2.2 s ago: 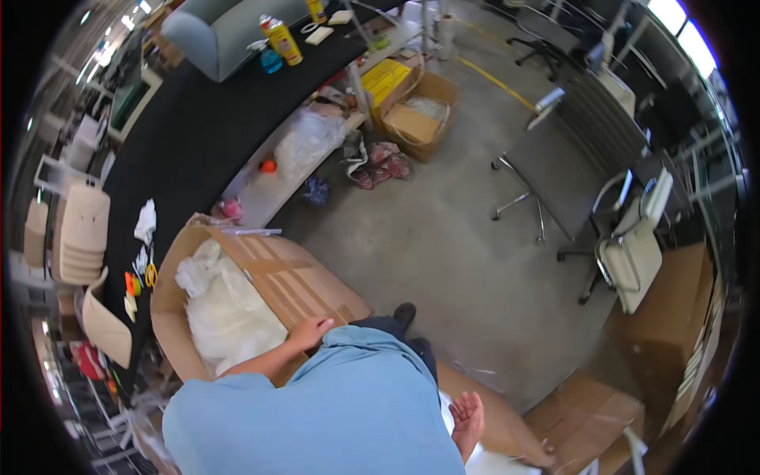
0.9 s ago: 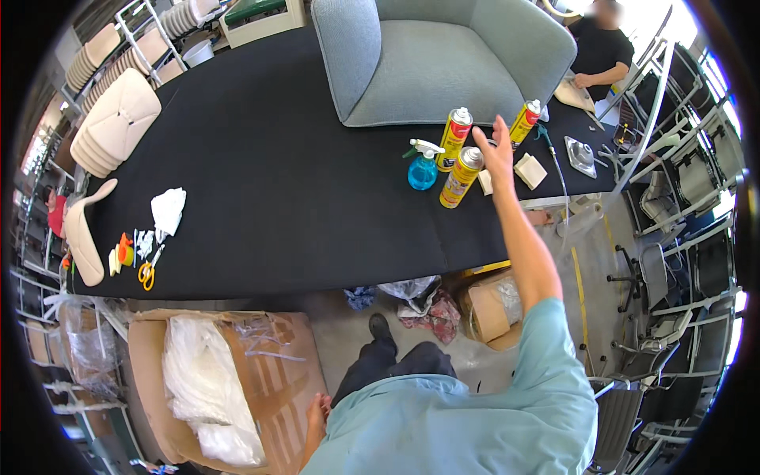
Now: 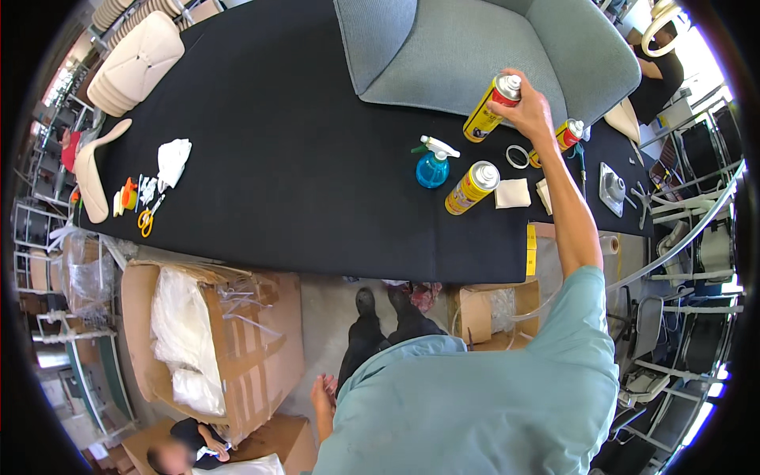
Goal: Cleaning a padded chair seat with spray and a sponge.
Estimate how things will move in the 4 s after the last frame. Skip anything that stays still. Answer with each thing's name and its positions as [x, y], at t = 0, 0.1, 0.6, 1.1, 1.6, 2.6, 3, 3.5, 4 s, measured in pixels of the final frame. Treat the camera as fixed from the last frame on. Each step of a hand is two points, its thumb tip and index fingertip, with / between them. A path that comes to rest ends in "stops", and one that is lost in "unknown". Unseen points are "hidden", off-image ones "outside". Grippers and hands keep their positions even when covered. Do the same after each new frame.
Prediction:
yellow aerosol spray can: [490, 109] [488, 122] [486, 135] [514, 111] [287, 364] [244, 456] [221, 453] [188, 435] [165, 425]
left hand: [317, 377]/[323, 374] [320, 379]/[326, 375] [297, 396]/[302, 395] [342, 376]/[346, 374] [337, 369]/[308, 354] [257, 462]/[246, 461] [230, 456]/[225, 457] [198, 441]/[192, 440] [171, 431]/[168, 429]
right hand: [492, 104]/[503, 74] [485, 116]/[496, 88] [510, 131]/[535, 113] [498, 106]/[509, 89] [295, 371]/[247, 273] [242, 451]/[240, 442] [223, 443]/[216, 431] [180, 430]/[175, 419] [145, 427]/[131, 407]

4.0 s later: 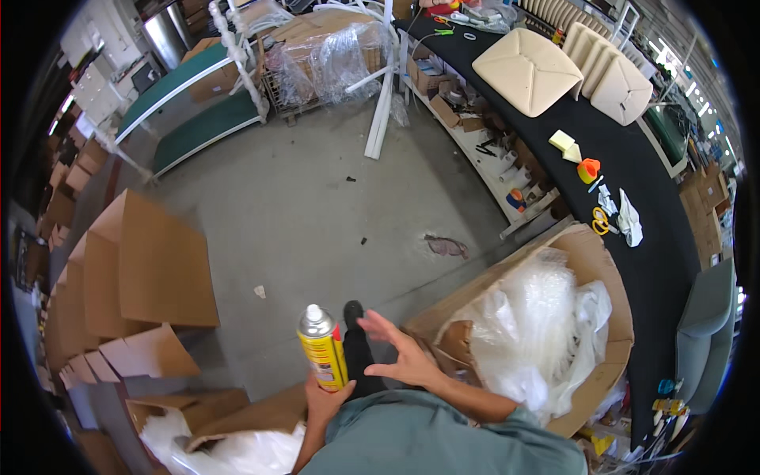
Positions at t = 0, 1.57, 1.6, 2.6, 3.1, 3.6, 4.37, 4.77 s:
yellow aerosol spray can: [323, 349] [466, 104] [468, 102] [525, 111] [544, 125] [569, 103] [581, 102] [578, 134]
orange tape dispenser: [588, 170] [590, 175] [590, 177] [599, 182] stops
pale yellow square sponge: [572, 153] [572, 153] [572, 153] [590, 158] stops
left hand: [352, 381]/[331, 363] [464, 117]/[468, 108] [466, 115]/[470, 106] [522, 115]/[525, 110] [537, 125]/[536, 119] [539, 101]/[546, 111] [535, 108]/[549, 118] [530, 125]/[536, 131]
right hand: [366, 369]/[369, 311] [573, 186]/[587, 187] [573, 187]/[586, 188] [583, 168]/[590, 173] [555, 139]/[573, 144] [583, 92]/[595, 106] [600, 102]/[618, 119] [583, 134]/[602, 146]

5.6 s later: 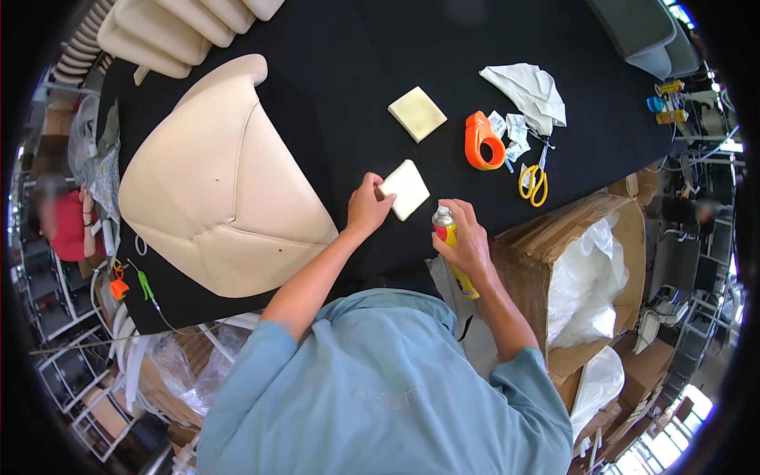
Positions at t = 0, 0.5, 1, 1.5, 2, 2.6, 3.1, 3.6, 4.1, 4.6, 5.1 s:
yellow aerosol spray can: [455, 251] [450, 238] [454, 242] [472, 66] [441, 53] stops
pale yellow square sponge: [417, 114] [417, 114] [417, 114] [417, 114] [411, 108] [403, 229] [465, 260] [489, 272] [474, 249] [412, 250] [193, 183]
pale yellow square sponge: [404, 189] [404, 202] [406, 197] [388, 200] [371, 197] [371, 217] [411, 222] [446, 226] [442, 206] stops
left hand: [390, 197]/[377, 184] [393, 204]/[382, 197] [393, 200]/[382, 193] [372, 210]/[363, 204] [357, 206]/[353, 202] [363, 214]/[363, 212] [393, 214]/[391, 211] [430, 218]/[426, 216] [420, 220]/[397, 198] [316, 275]/[292, 266] [204, 278]/[198, 271]
right hand: [438, 235]/[445, 202] [432, 228]/[431, 197] [435, 232]/[433, 197] [453, 82]/[425, 55] [402, 135]/[400, 104] [415, 253]/[396, 213] [464, 274]/[455, 238] [478, 286]/[478, 252] [478, 251]/[462, 222] [428, 245]/[418, 215] [228, 185]/[208, 153]

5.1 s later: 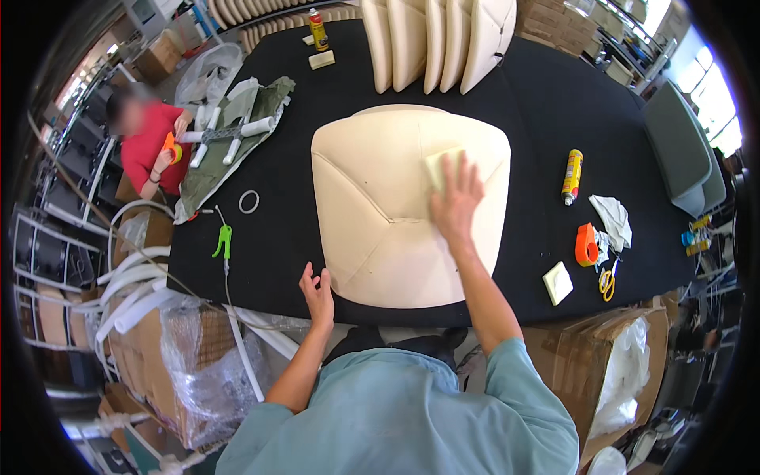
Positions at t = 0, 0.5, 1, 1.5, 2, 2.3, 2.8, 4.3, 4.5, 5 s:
pale yellow square sponge: [446, 170] [400, 154] [418, 135] [430, 112] [421, 111] [422, 125] [411, 121] [401, 169] [379, 113] [472, 133]
left hand: [323, 269]/[309, 262] [309, 215]/[337, 227] [315, 219]/[340, 234] [312, 221]/[339, 235] [313, 220]/[339, 235] [309, 221]/[336, 234] [309, 223]/[334, 236] [316, 225]/[336, 247] [321, 222]/[341, 241] [320, 223]/[341, 238]
right hand: [432, 195]/[441, 159] [403, 183]/[404, 150] [425, 164]/[428, 137] [452, 118]/[445, 107] [437, 120]/[433, 111] [434, 146]/[433, 125] [427, 141]/[426, 118] [407, 200]/[397, 178] [395, 125]/[391, 110] [466, 159]/[465, 138]

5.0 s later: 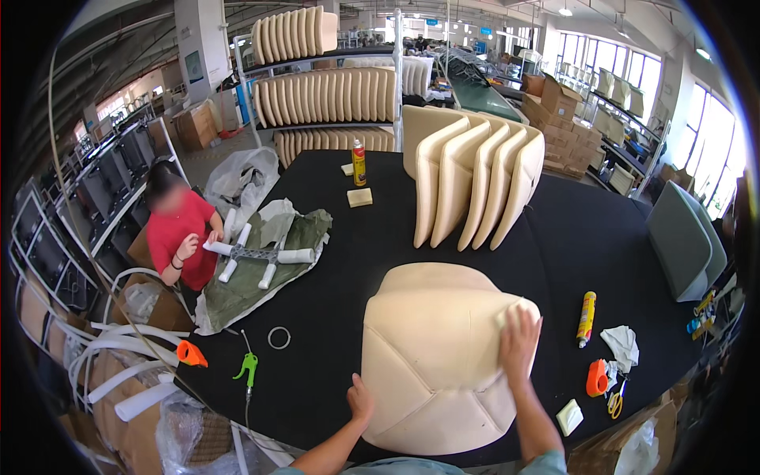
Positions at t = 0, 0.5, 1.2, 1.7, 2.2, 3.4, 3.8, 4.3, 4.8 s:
pale yellow square sponge: [515, 317] [515, 310] [375, 339] [451, 382] [507, 366] [365, 361] [384, 334] [380, 371] [380, 423]
left hand: [353, 373]/[370, 387] [353, 379]/[369, 392] [350, 374]/[369, 384] [344, 374]/[361, 380] [341, 373]/[358, 377] [354, 391]/[366, 392] [346, 415]/[350, 415] [345, 431]/[350, 432] [347, 424]/[353, 434]
right hand: [502, 331]/[503, 313] [515, 315]/[515, 299] [371, 361]/[356, 344] [440, 399]/[439, 383] [489, 379]/[509, 361] [370, 380]/[359, 366] [384, 357]/[376, 331] [387, 388]/[371, 371] [383, 430]/[367, 420]

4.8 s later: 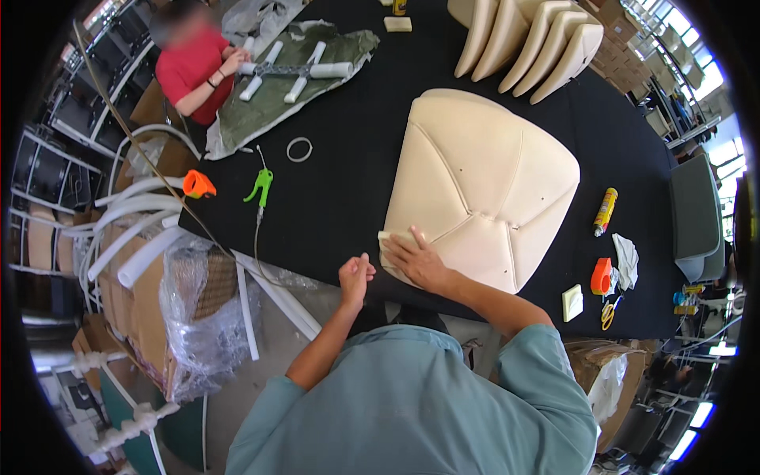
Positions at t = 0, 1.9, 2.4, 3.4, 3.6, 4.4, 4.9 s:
pale yellow square sponge: [399, 253] [531, 234] [558, 200] [534, 316] [516, 282] [514, 272] [467, 262]
cream padded chair seat: [481, 194] [482, 201] [492, 204] [493, 210] [499, 208] [508, 216] [509, 220]
left hand: [363, 252]/[368, 265] [386, 213]/[389, 214] [371, 219]/[373, 221] [365, 215]/[366, 215] [375, 215]/[379, 220] [410, 146]/[414, 146] [409, 133]/[409, 136]
right hand: [401, 263]/[386, 248] [513, 242]/[535, 229] [546, 210]/[565, 199] [539, 321]/[539, 311] [509, 296]/[525, 278] [494, 279]/[518, 270] [462, 273]/[483, 261]

